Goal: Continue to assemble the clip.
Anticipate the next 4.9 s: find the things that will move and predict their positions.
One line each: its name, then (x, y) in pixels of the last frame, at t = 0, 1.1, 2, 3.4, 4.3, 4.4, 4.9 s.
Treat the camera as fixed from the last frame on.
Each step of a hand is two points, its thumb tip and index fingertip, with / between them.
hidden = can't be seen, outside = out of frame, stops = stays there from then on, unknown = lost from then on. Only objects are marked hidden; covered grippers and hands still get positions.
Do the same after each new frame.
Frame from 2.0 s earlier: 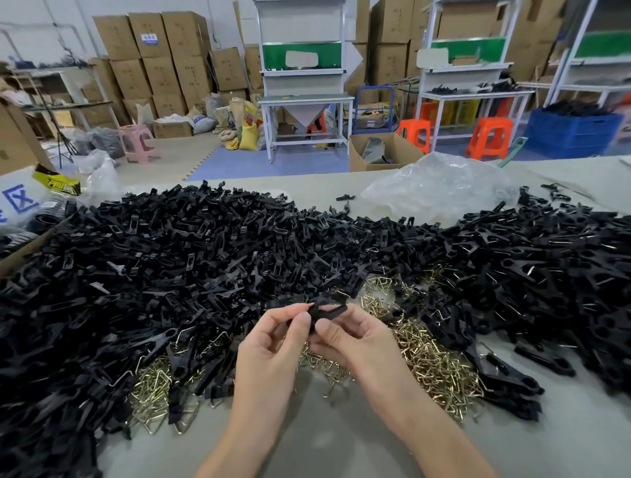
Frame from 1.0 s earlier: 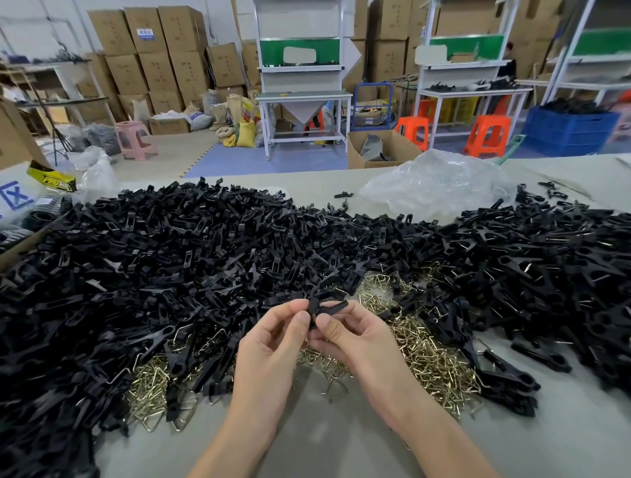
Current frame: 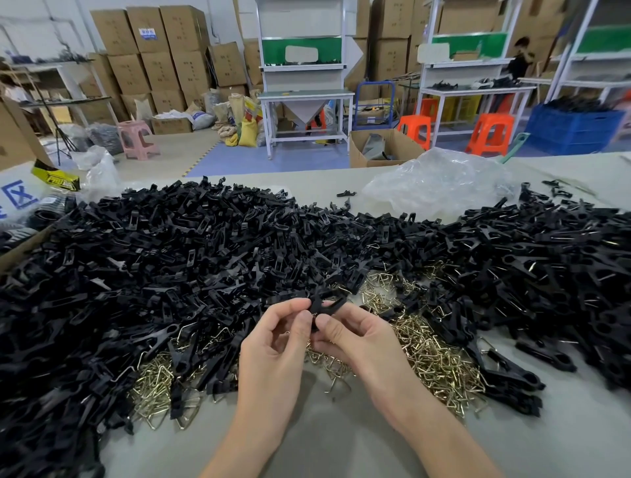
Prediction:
black plastic clip: (321, 307) (321, 305) (320, 308) (319, 312) (331, 306) (333, 308) (301, 302)
left hand: (304, 316)/(310, 307) (306, 317)/(310, 304) (299, 318)/(312, 303) (306, 322)/(303, 289) (326, 332)/(326, 300) (334, 335)/(332, 300) (296, 316)/(285, 282)
right hand: (316, 320)/(308, 306) (321, 318)/(312, 307) (322, 315)/(310, 307) (317, 326)/(316, 307) (325, 321)/(330, 310) (330, 319)/(333, 309) (352, 299)/(348, 286)

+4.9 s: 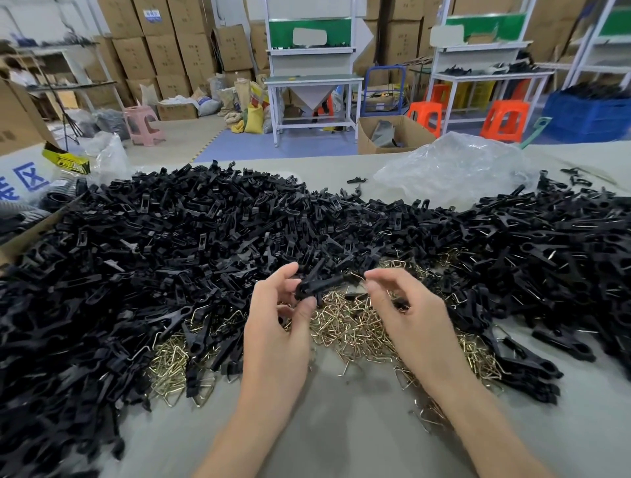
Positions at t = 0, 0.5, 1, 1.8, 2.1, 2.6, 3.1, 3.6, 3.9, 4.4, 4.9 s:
black plastic clip: (315, 286) (314, 285) (312, 284) (335, 294) (339, 294) (348, 307) (355, 330) (357, 327) (367, 319) hidden hidden
left hand: (311, 300)/(300, 265) (308, 299)/(296, 265) (308, 296)/(297, 265) (319, 307)/(325, 274) (324, 310)/(331, 275) (333, 314)/(337, 276) (337, 331)/(329, 265) (345, 346)/(344, 273) (351, 335)/(338, 272) (302, 311)/(293, 267) (277, 309)/(273, 300)
right hand: (367, 284)/(363, 271) (354, 314)/(352, 313) (366, 294)/(361, 291) (363, 293)/(359, 280) (361, 294)/(362, 278) (346, 302)/(338, 284) (329, 307)/(316, 286) (324, 310)/(317, 315) (338, 289)/(338, 302) (537, 125)/(471, 156) (341, 306)/(324, 293)

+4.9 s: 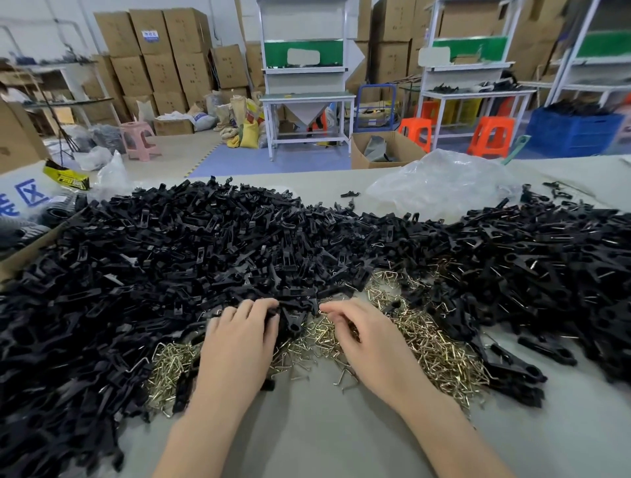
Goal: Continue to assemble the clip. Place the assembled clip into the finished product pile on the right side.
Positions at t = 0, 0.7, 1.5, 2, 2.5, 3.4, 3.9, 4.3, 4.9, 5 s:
black plastic clip: hidden (307, 343) (345, 300) (353, 304) (342, 310) (336, 305) (332, 307) stops
left hand: (274, 320)/(270, 311) (300, 300)/(310, 280) (381, 389)/(399, 417) (330, 324)/(356, 335) (304, 308)/(318, 296) (317, 310)/(326, 297) (310, 305)/(322, 300) (308, 314)/(320, 293) (316, 313)/(319, 303) (319, 314)/(321, 305)
right hand: (336, 316)/(319, 303) (301, 332)/(297, 307) (345, 303)/(340, 285) (350, 309)/(342, 287) (342, 308)/(333, 293) (340, 310)/(332, 289) (335, 312)/(329, 288) (332, 316)/(325, 293) stops

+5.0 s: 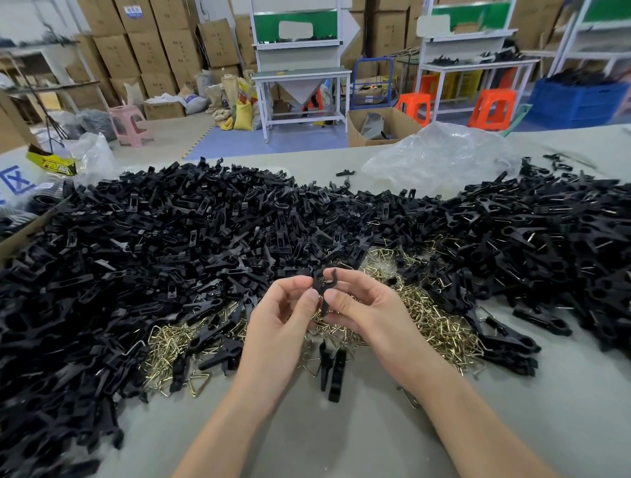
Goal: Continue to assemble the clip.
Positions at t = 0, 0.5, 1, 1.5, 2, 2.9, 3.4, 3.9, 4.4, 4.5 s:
black plastic clip: (323, 287) (326, 298) (325, 298) (307, 288) (305, 282) (323, 287) (321, 285) (345, 304) (356, 329) (352, 326)
brass wire spring: hidden hidden hidden hidden (347, 274) (338, 275) (334, 276) (358, 307) hidden hidden
left hand: (313, 292)/(314, 284) (323, 299)/(322, 279) (325, 306)/(324, 288) (312, 294)/(302, 283) (307, 290)/(296, 278) (326, 299)/(317, 285) (321, 296)/(313, 279) (342, 314)/(348, 294) (376, 343)/(371, 303) (356, 336)/(349, 302)
right hand: (324, 294)/(321, 274) (332, 295)/(319, 272) (352, 275)/(346, 251) (338, 308)/(342, 300) (358, 279)/(350, 269) (342, 277)/(336, 281) (341, 282)/(329, 285) (347, 287)/(308, 274) (333, 312)/(310, 262) (331, 311)/(313, 265)

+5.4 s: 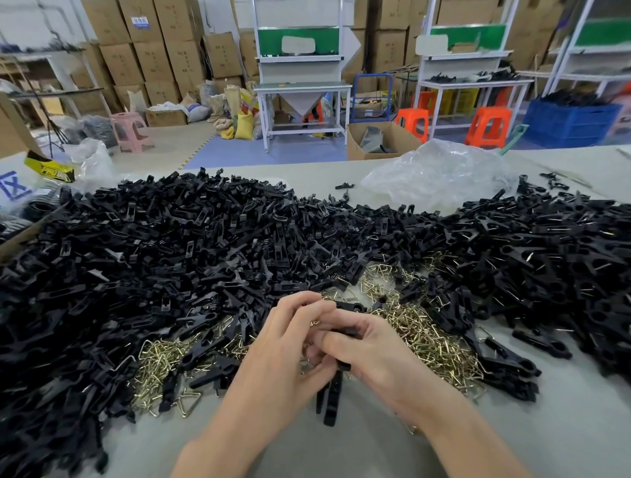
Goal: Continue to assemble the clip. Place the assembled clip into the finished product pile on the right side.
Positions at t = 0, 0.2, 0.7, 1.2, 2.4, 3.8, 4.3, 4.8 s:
black plastic clip: (345, 345) (346, 344) (360, 315) hidden hidden hidden hidden hidden
black plastic clip: hidden hidden hidden hidden (353, 306) (337, 299) (350, 293) (340, 303)
left hand: (333, 361)/(336, 307) (329, 363)/(340, 305) (342, 347)/(327, 288) (284, 318)/(267, 291) (256, 296)/(252, 279) (294, 312)/(294, 280) (278, 292)/(275, 272) (307, 307)/(308, 301)
right hand: (314, 340)/(297, 330) (313, 336)/(299, 332) (347, 286)/(334, 317) (511, 159)/(452, 173) (338, 307)/(332, 281) (328, 302)/(320, 287) (339, 301)/(342, 273) (343, 304)/(340, 262)

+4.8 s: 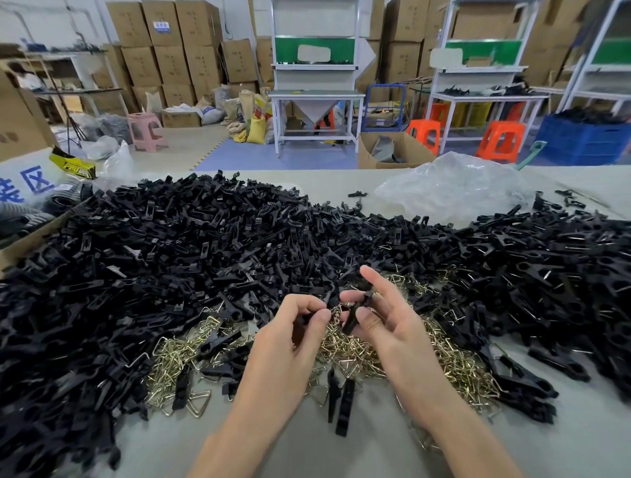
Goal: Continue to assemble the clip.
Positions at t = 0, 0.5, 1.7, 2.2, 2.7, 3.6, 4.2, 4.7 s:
black plastic clip: (356, 312) (346, 311) (333, 316) (336, 327) (341, 329) (303, 305) (309, 304) (335, 305)
brass wire spring: hidden hidden hidden hidden hidden hidden (353, 327) (355, 298)
left hand: (326, 315)/(325, 309) (319, 312)/(322, 281) (322, 314)/(329, 301) (330, 317)/(332, 306) (330, 323)/(345, 314) (297, 304)/(298, 288) (299, 306)/(304, 290) (320, 316)/(327, 296)
right hand: (358, 314)/(358, 271) (345, 319)/(346, 279) (339, 326)/(336, 297) (343, 322)/(329, 300) (358, 307)/(352, 280) (343, 370)/(336, 363) (356, 322)/(352, 324) (361, 305)/(351, 308)

